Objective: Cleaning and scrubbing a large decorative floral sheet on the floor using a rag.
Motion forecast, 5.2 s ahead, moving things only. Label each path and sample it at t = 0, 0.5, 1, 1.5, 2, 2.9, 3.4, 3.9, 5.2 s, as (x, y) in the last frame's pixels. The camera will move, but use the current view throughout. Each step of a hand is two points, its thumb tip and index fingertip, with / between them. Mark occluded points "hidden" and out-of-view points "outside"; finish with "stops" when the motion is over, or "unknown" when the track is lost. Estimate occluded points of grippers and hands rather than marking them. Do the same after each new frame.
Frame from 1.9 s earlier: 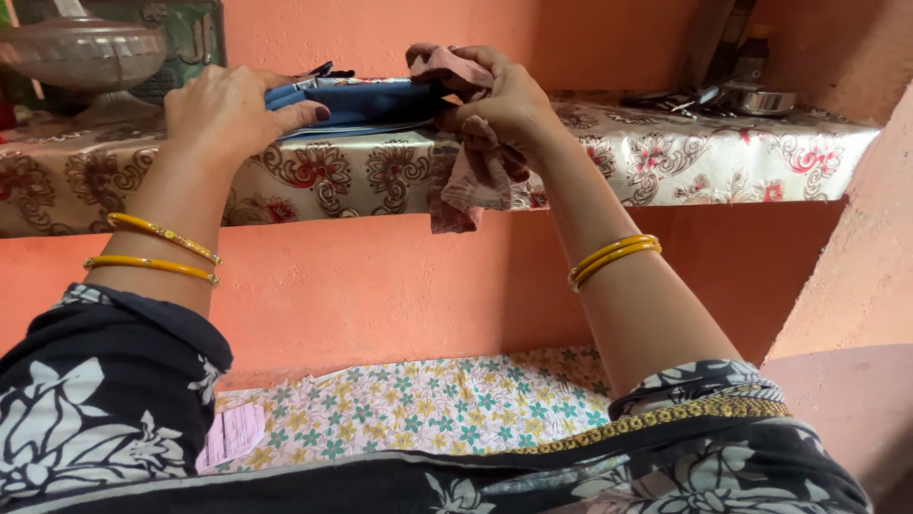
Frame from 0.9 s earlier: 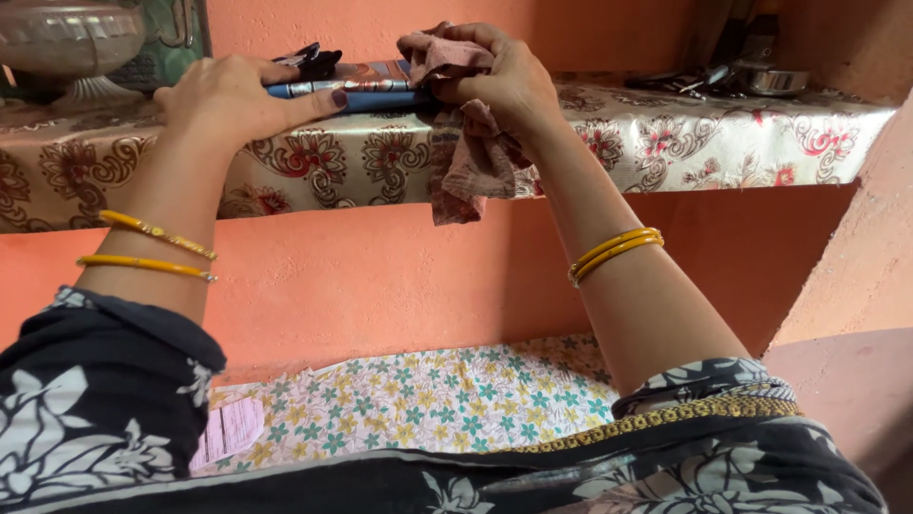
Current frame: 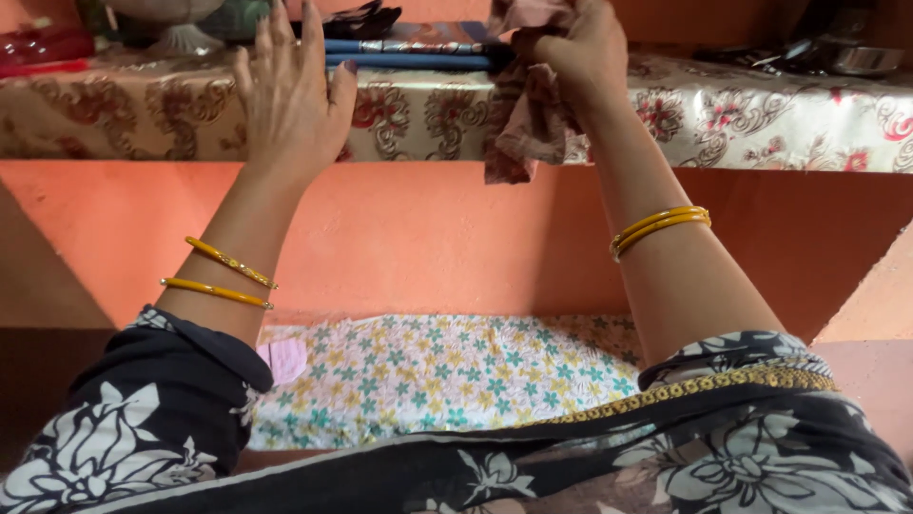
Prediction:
pink striped rag: (525, 93) (526, 202) (473, 374) (469, 488) outside outside outside outside hidden
left hand: (345, 69)/(306, 9) (397, 205)/(338, 141) (433, 357)/(416, 305) (411, 457)/(410, 414) outside outside outside unknown
right hand: (519, 46)/outside (522, 161)/(549, 107) (447, 376)/(474, 314) (454, 485)/(467, 421) outside outside outside outside unknown

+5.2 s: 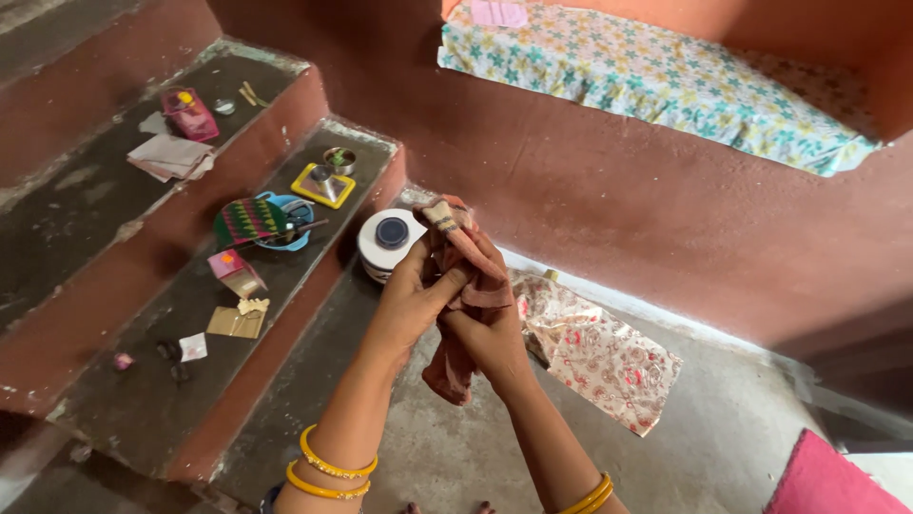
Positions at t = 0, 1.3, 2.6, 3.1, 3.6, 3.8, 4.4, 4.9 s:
pink striped rag: (464, 283) (556, 188) (595, 199) (563, 252) (546, 283) (545, 289) (540, 297) (532, 299)
left hand: (468, 263)/(461, 225) (548, 172)/(552, 157) (567, 193)/(570, 188) (532, 260)/(527, 253) (512, 298)/(504, 288) (501, 310)/(491, 300) (472, 326)/(454, 323) (463, 323)/(447, 316)
right hand: (442, 307)/(471, 228) (544, 189)/(567, 141) (582, 205)/(599, 172) (551, 257)/(565, 229) (536, 288)/(548, 268) (537, 293)/(545, 273) (532, 302)/(540, 284) (523, 302)/(532, 285)

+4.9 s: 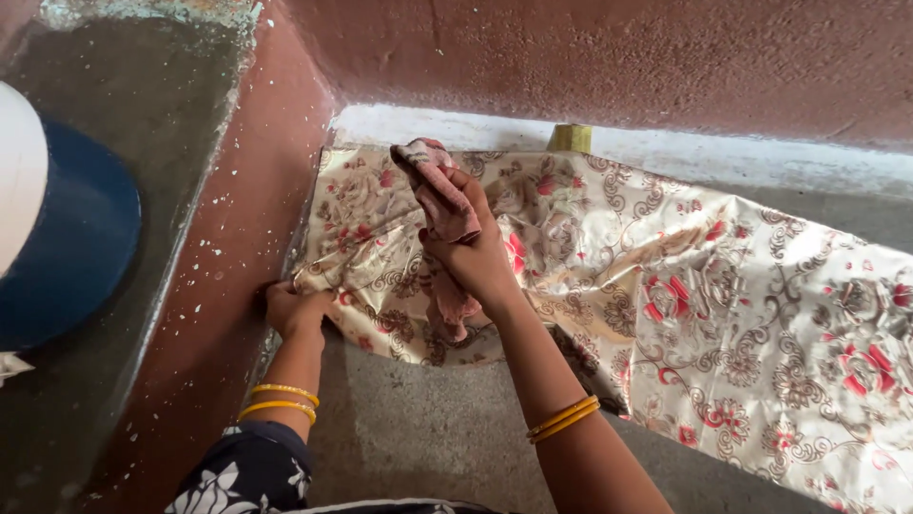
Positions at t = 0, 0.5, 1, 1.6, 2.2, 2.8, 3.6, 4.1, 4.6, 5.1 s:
pink striped rag: (448, 221) (377, 190) (481, 237) (336, 291) (466, 214) (434, 190) (520, 205) (438, 205) (515, 236) (490, 136)
shiny cream floral sheet: (621, 293) (637, 320) (696, 420) (711, 446) (727, 466) outside (751, 513) outside outside outside
left hand: (331, 292)/(292, 284) (343, 202)/(360, 175) (298, 194)/(340, 181) (267, 135)/(327, 172) (352, 183)/(440, 146) (248, 169)/(419, 90) (419, 206)/(493, 153) (278, 131)/(434, 84) (364, 153)/(476, 135) (440, 179)/(497, 124)
right hand: (419, 239)/(442, 174) (369, 216)/(377, 161) (480, 207)/(492, 162) (335, 337)/(333, 230) (457, 214)/(448, 169) (435, 213)/(434, 135) (533, 169)/(517, 143) (417, 231)/(431, 132) (527, 190)/(533, 143) (473, 191)/(488, 102)

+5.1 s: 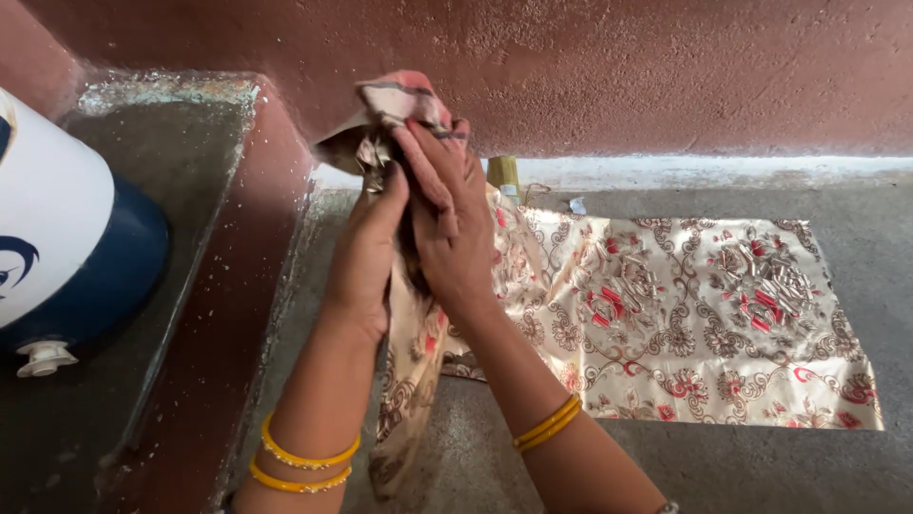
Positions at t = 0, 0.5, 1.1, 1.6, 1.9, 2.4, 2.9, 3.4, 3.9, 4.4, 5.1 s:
pink striped rag: (421, 150) (396, 163) (372, 229) (487, 310) (536, 289) (478, 328) (469, 357) (439, 362) (454, 350) (446, 333) (389, 313)
shiny cream floral sheet: (585, 314) (564, 307) (492, 328) (450, 346) (466, 339) (530, 364) (527, 350) stops
left hand: (391, 167)/(425, 145) (366, 166)/(390, 141) (297, 192)/(305, 168) (228, 216)/(225, 185) (188, 229)/(149, 179) (274, 220)/(272, 191) (351, 382)/(383, 330) (360, 365)/(379, 329) (390, 343)/(390, 338) (374, 325)/(374, 321) (377, 392)/(374, 340)
right hand: (418, 185)/(415, 131) (404, 178)/(396, 142) (385, 287)/(371, 216) (475, 318)/(450, 275) (521, 312)/(517, 281) (444, 366)/(428, 325) (427, 394)/(398, 366) (394, 430)/(367, 414) (398, 411)/(382, 397) (399, 373)/(399, 351) (392, 331)/(371, 312)

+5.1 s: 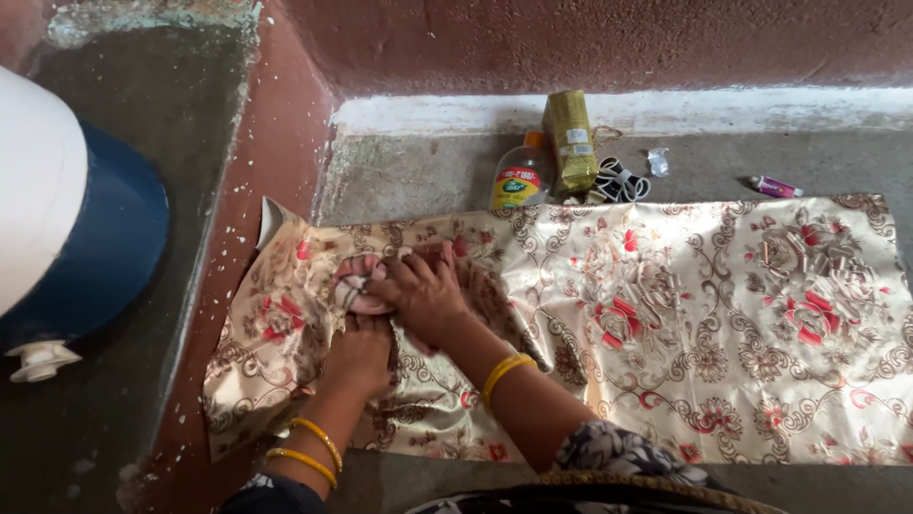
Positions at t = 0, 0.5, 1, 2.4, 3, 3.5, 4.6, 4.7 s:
pink striped rag: (392, 283) (460, 230) (480, 240) (493, 345) (505, 371) (548, 377) (666, 314) (723, 307)
left hand: (379, 366)/(374, 310) (364, 360)/(394, 292) (418, 380)/(382, 293) (441, 364)/(454, 283) (460, 331)/(454, 314) (471, 347)/(456, 322) (516, 384)/(513, 285) (513, 379)/(514, 283)
right hand: (395, 303)/(371, 281) (459, 287)/(437, 216) (490, 264)/(474, 230) (508, 381)/(505, 323) (498, 389)/(474, 345) (537, 400)/(516, 375) (665, 341)/(673, 312) (704, 336)/(712, 299)

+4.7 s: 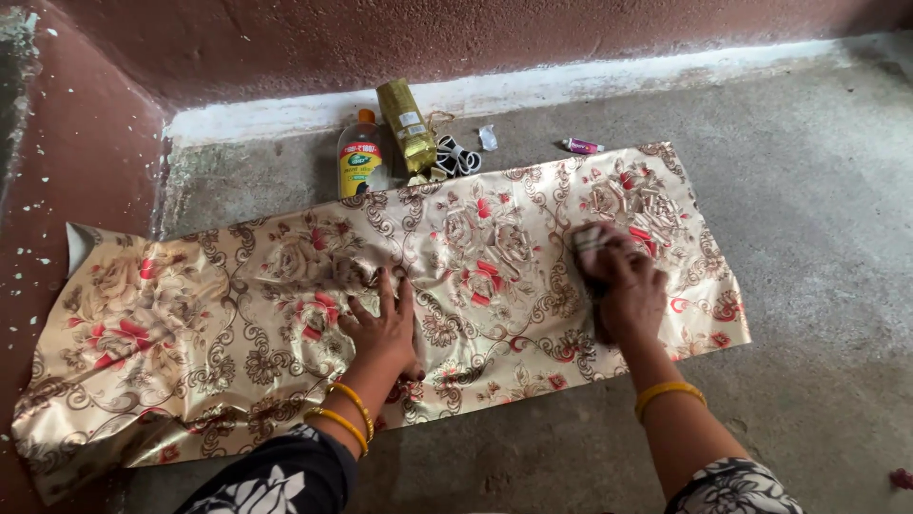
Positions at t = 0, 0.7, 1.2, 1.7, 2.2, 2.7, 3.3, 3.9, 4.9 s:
pink striped rag: (603, 260) (488, 274) (447, 263) (575, 192) (606, 187) (491, 202) (532, 200) (566, 268) (708, 296)
left hand: (417, 371)/(402, 277) (429, 380)/(395, 277) (469, 390)/(444, 293) (469, 393)/(443, 284) (472, 393)/(448, 284) (475, 390)/(447, 283) (478, 388)/(449, 280) (484, 392)/(455, 283) (476, 387)/(455, 284)
right hand: (594, 291)/(592, 255) (524, 308)/(491, 267) (467, 306)/(442, 267) (558, 223)/(570, 163) (594, 229)/(591, 175) (517, 233)/(478, 201) (564, 235)/(533, 185) (577, 296)/(559, 253) (684, 315)/(719, 274)

